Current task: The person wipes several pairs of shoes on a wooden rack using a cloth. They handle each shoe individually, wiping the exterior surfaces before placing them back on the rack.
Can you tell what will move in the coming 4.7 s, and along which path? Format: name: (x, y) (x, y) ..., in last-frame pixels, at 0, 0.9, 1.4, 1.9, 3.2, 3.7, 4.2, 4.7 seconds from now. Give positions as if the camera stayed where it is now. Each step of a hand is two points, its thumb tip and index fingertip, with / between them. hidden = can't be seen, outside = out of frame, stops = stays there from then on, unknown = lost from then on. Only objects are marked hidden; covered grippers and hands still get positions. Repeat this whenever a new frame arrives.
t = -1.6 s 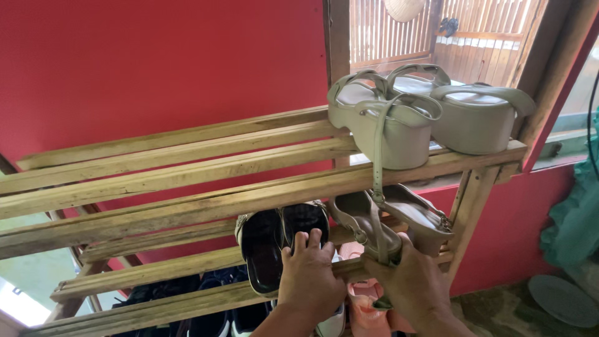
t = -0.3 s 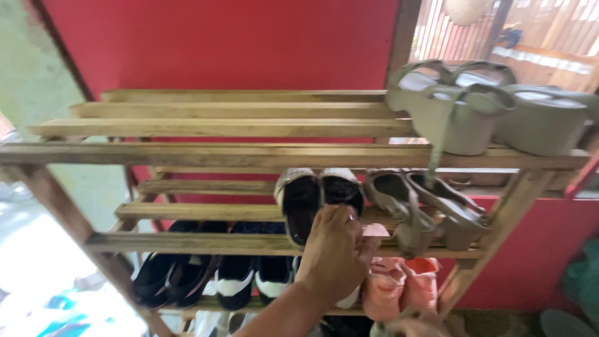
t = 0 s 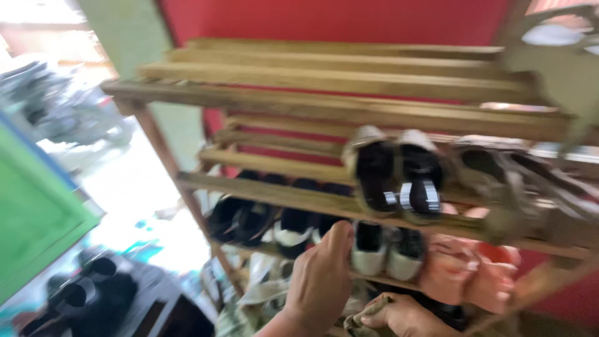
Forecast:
beige pointed slingback shoe: hidden outside outside outside (262, 295) (262, 277) (270, 282) (300, 273)
light green cloth: (365, 318) outside outside outside outside (284, 292) (302, 216) hidden
left hand: (347, 244)/(348, 236) outside outside outside (253, 313)/(266, 325) (253, 305)/(268, 324) (264, 247)/(297, 273) (291, 279)/(316, 289)
right hand: (366, 321)/(369, 311) outside outside outside outside/(258, 334) outside/(270, 291) (296, 262)/(296, 236) (301, 241)/(307, 230)

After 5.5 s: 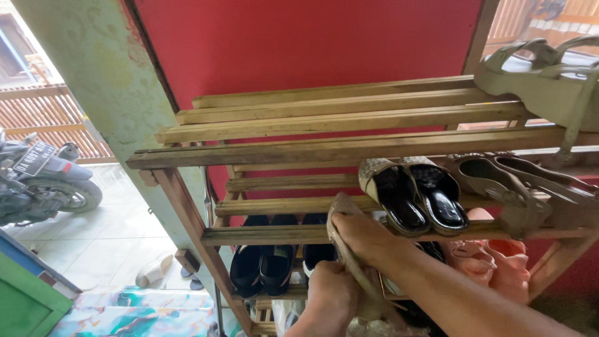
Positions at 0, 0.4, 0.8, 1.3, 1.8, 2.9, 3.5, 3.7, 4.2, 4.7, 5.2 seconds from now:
beige pointed slingback shoe: (349, 259) (353, 257) (348, 260) (354, 266) (337, 264) (332, 228) (331, 223) (326, 214) (327, 217) (326, 214) (330, 218)
light green cloth: hidden hidden hidden hidden hidden hidden hidden (311, 240) (327, 240) (348, 233) (365, 239)
left hand: (361, 269)/(360, 276) (346, 267)/(347, 267) (341, 266)/(345, 270) (345, 277)/(352, 283) (314, 250)/(334, 251) (355, 272)/(352, 249) (353, 288)/(343, 251) (343, 281)/(335, 245) (355, 266)/(342, 235) (346, 255)/(334, 209) (323, 221)/(329, 213)
right hand: (338, 232)/(338, 228) (343, 247)/(348, 239) (337, 239)/(340, 238) (350, 254)/(354, 236) (332, 257)/(349, 260) (346, 253)/(344, 243) (341, 258)/(345, 255) (315, 234)/(308, 220) (335, 228)/(328, 230) (344, 209)/(337, 224) (368, 213)/(375, 220)

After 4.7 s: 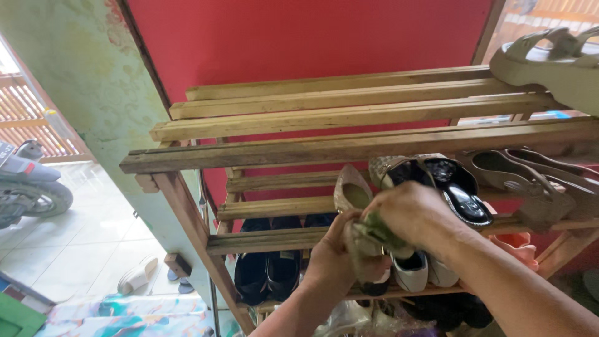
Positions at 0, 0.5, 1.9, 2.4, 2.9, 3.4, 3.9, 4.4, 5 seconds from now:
beige pointed slingback shoe: (357, 215) (359, 219) (378, 232) (357, 214) (368, 234) (354, 227) (347, 228) (365, 233) (498, 255)
light green cloth: (384, 236) (399, 240) (367, 192) (354, 237) (353, 236) (351, 236) (350, 235) (365, 233) (495, 239)
left hand: (388, 261)/(362, 209) (352, 222)/(358, 214) (405, 270)/(385, 226) (383, 266)/(377, 242) (404, 284)/(372, 241) (389, 275)/(386, 235) (380, 264)/(371, 232) (398, 284)/(397, 263) outside/(468, 278)
right hand: (378, 210)/(370, 226) (403, 213)/(407, 220) (356, 225)/(361, 196) (352, 232)/(371, 240) (364, 216)/(356, 204) (367, 222)/(364, 219) (371, 244)/(356, 238) (383, 252)/(370, 227) (494, 239)/(469, 241)

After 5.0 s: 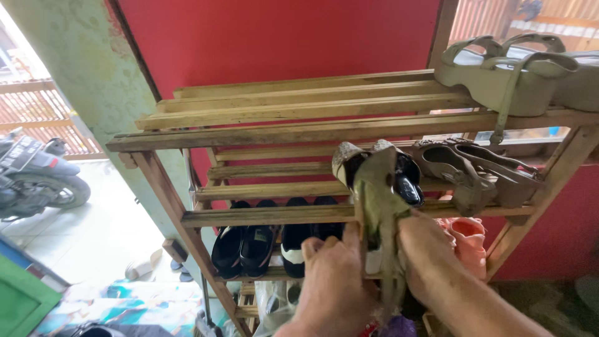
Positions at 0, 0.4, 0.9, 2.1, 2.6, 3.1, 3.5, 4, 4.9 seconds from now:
beige pointed slingback shoe: (376, 217) (388, 220) (359, 222) (337, 238) (317, 228) (341, 217) (342, 209) (320, 230) (331, 229)
light green cloth: (390, 212) (407, 223) (376, 227) (358, 206) (341, 239) (357, 217) (352, 235) (374, 274) (321, 236)
left hand: (367, 282)/(355, 235) (384, 293)/(357, 231) (342, 293)/(325, 228) (325, 282)/(330, 246) (313, 254)/(309, 235) (331, 277)/(318, 228) (344, 284)/(318, 274) (310, 286)/(289, 278) (329, 294)/(312, 290)
right hand: (386, 210)/(374, 214) (399, 224)/(389, 225) (373, 222)/(360, 221) (345, 232)/(352, 245) (357, 224)/(349, 216) (354, 192)/(348, 202) (335, 215)/(340, 217) (346, 272)/(351, 268) (340, 255)/(316, 215)

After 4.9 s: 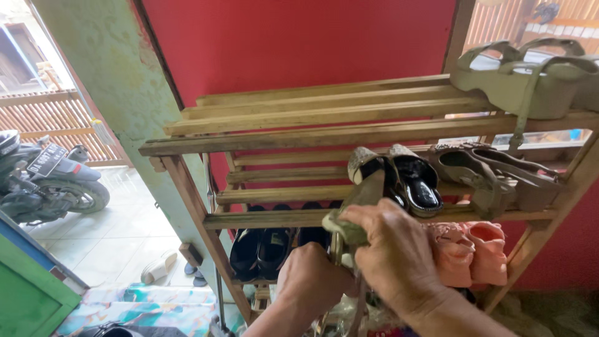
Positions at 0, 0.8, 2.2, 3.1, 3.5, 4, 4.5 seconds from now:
beige pointed slingback shoe: (352, 225) (341, 242) (343, 250) (340, 247) (343, 253) (333, 238) (349, 252)
light green cloth: (344, 229) (364, 280) (356, 260) (357, 249) (362, 220) (361, 293) (406, 206)
left hand: (352, 287)/(334, 283) (343, 287)/(345, 283) (338, 233)/(353, 248) (333, 222)/(338, 226) (330, 220)/(340, 224) (310, 209)/(326, 206) (323, 217)/(338, 217)
right hand: (363, 247)/(339, 210) (385, 276)/(368, 270) (346, 288)/(351, 257) (364, 265)/(358, 233) (373, 244)/(364, 214) (360, 313)/(343, 292) (391, 231)/(411, 223)

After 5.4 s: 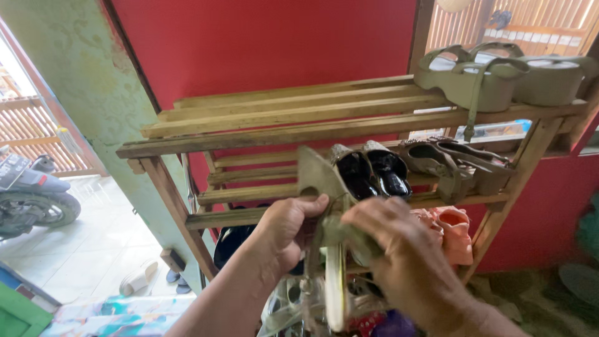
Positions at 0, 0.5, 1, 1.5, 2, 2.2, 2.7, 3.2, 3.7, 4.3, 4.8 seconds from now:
beige pointed slingback shoe: (329, 225) (338, 249) (335, 235) (325, 242) (334, 242) (329, 224) (327, 203) (343, 220) (318, 227) (341, 222) (350, 209)
light green cloth: (354, 239) (357, 245) (367, 214) (335, 283) (365, 221) (341, 254) (346, 222) (378, 200) (356, 204) (338, 197) (350, 184)
left hand: (324, 195)/(335, 200) (328, 209)/(338, 213) (330, 194)/(343, 200) (324, 206)/(334, 211) (328, 204)/(336, 208) (326, 197)/(334, 202) (332, 198)/(336, 201) (326, 225)/(314, 231) (304, 205)/(299, 220) (330, 192)/(332, 209) (348, 175)/(349, 202)
right hand: (343, 236)/(341, 227) (353, 248)/(340, 228) (350, 224)/(341, 211) (334, 286)/(311, 262) (357, 228)/(349, 211) (329, 264)/(331, 238) (339, 246)/(355, 203) (362, 221)/(362, 216) (354, 208)/(372, 193) (338, 210)/(336, 199) (351, 204)/(350, 195)

